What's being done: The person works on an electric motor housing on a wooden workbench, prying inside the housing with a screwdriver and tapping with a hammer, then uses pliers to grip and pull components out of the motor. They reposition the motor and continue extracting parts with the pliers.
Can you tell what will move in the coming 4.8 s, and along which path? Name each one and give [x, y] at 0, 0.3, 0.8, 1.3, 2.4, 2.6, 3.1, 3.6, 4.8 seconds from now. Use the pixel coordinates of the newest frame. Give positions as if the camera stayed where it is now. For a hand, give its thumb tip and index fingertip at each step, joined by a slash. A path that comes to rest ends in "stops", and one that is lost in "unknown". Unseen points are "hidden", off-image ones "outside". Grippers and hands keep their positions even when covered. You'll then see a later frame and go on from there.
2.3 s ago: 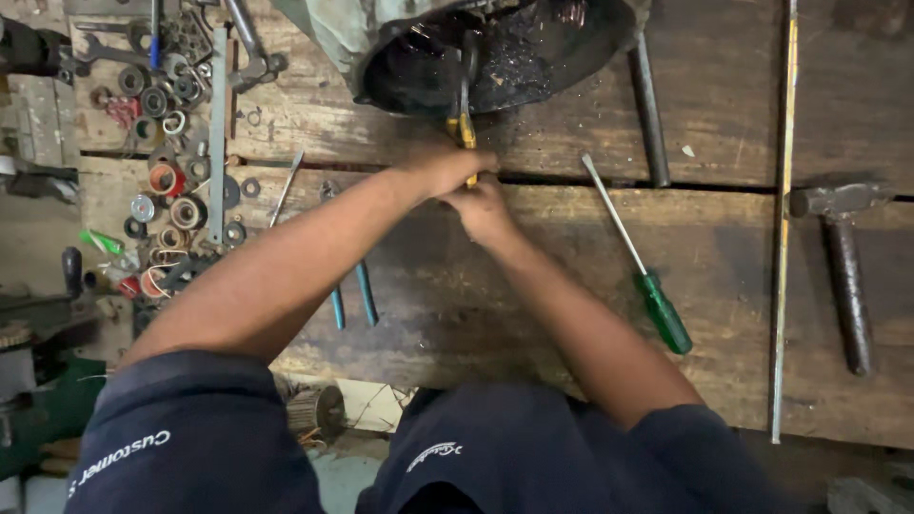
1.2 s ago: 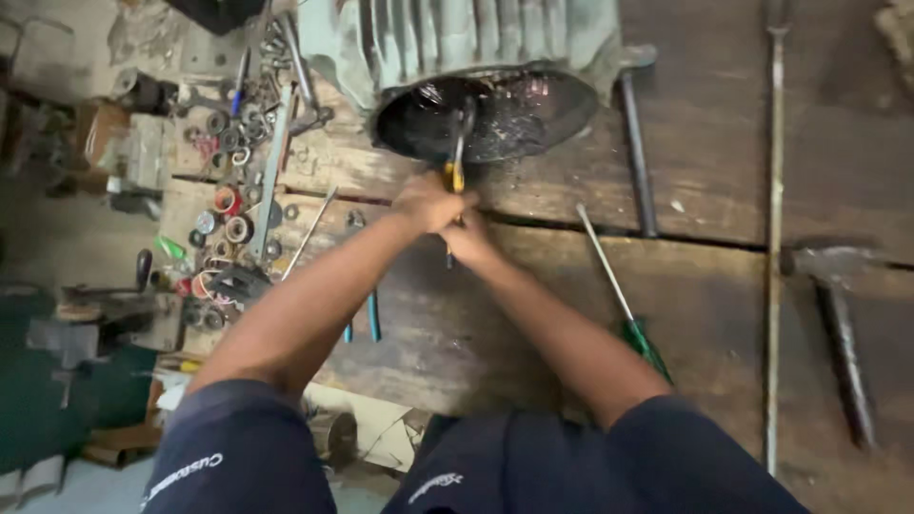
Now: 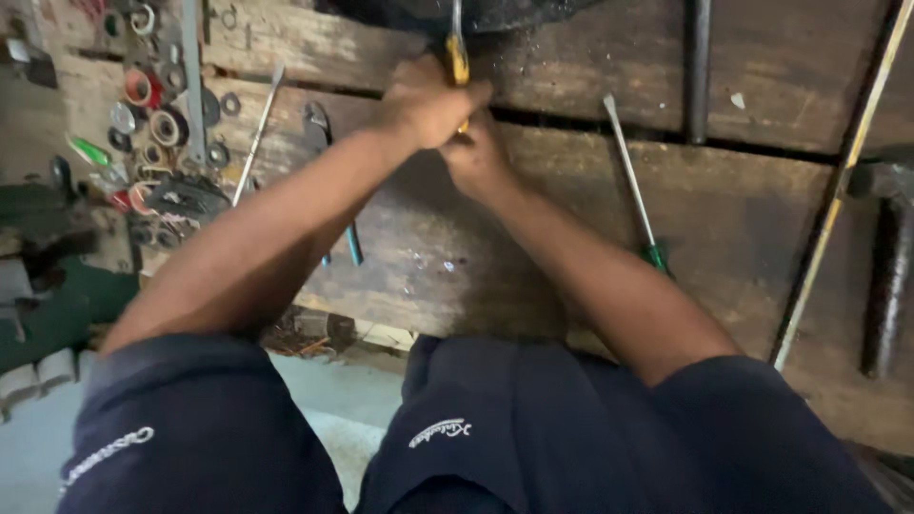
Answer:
yellow-handled cutting pliers: [457, 60] [457, 30] [475, 13] [504, 65] [471, 21] [463, 20] [441, 28] [425, 32] [515, 194]
left hand: [484, 90]/[456, 89] [483, 77]/[457, 73] [518, 47]/[495, 48] [534, 103]/[510, 101] [546, 23]/[502, 33] [494, 33]/[468, 34] [486, 37]/[451, 45] [441, 56]/[422, 55] [512, 188]/[503, 176]
right hand: [428, 129]/[427, 101] [417, 101]/[417, 76] [425, 83]/[446, 59] [486, 134]/[491, 119] [424, 91]/[420, 84] [423, 100]/[412, 79] [407, 113]/[390, 116] [398, 109]/[397, 87] [553, 252]/[579, 216]

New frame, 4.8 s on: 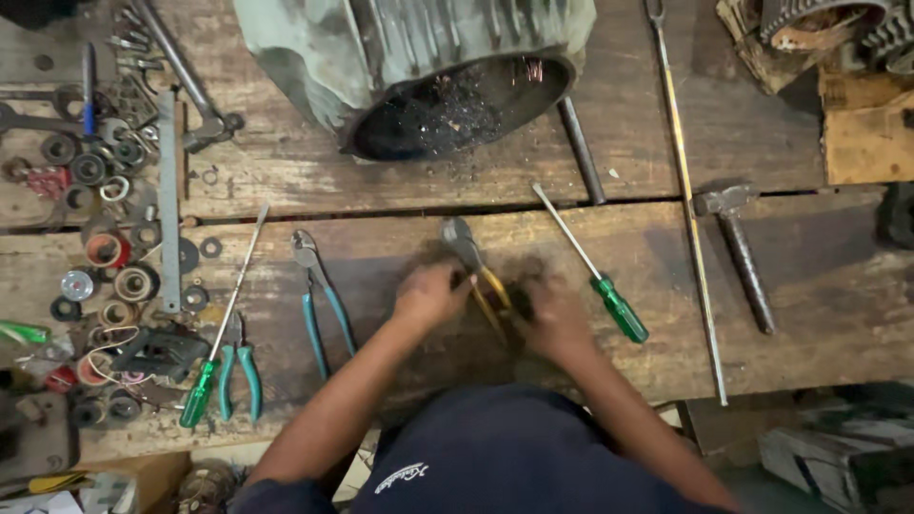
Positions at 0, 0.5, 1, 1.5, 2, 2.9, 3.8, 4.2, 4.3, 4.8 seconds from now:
yellow-handled cutting pliers: [478, 274] [477, 276] [477, 276] [477, 276] [477, 276] [472, 264] [434, 167] [422, 171] stops
green-handled flathead screwdriver: [591, 267] [593, 268] [584, 189] [565, 150] [565, 242] stops
left hand: [472, 272]/[458, 266] [414, 93]/[405, 102] [406, 103]/[398, 114] [414, 106]/[404, 118] [402, 102]/[394, 117] [436, 243]/[415, 219] [400, 198]/[399, 187] [400, 195]/[403, 184] stops
right hand: [517, 316]/[528, 281] [592, 297]/[605, 274] [610, 235]/[604, 196] [603, 196]/[594, 160] [592, 278]/[578, 244] [497, 300]/[495, 288] [469, 216]/[442, 196] [433, 231]/[423, 216] stops

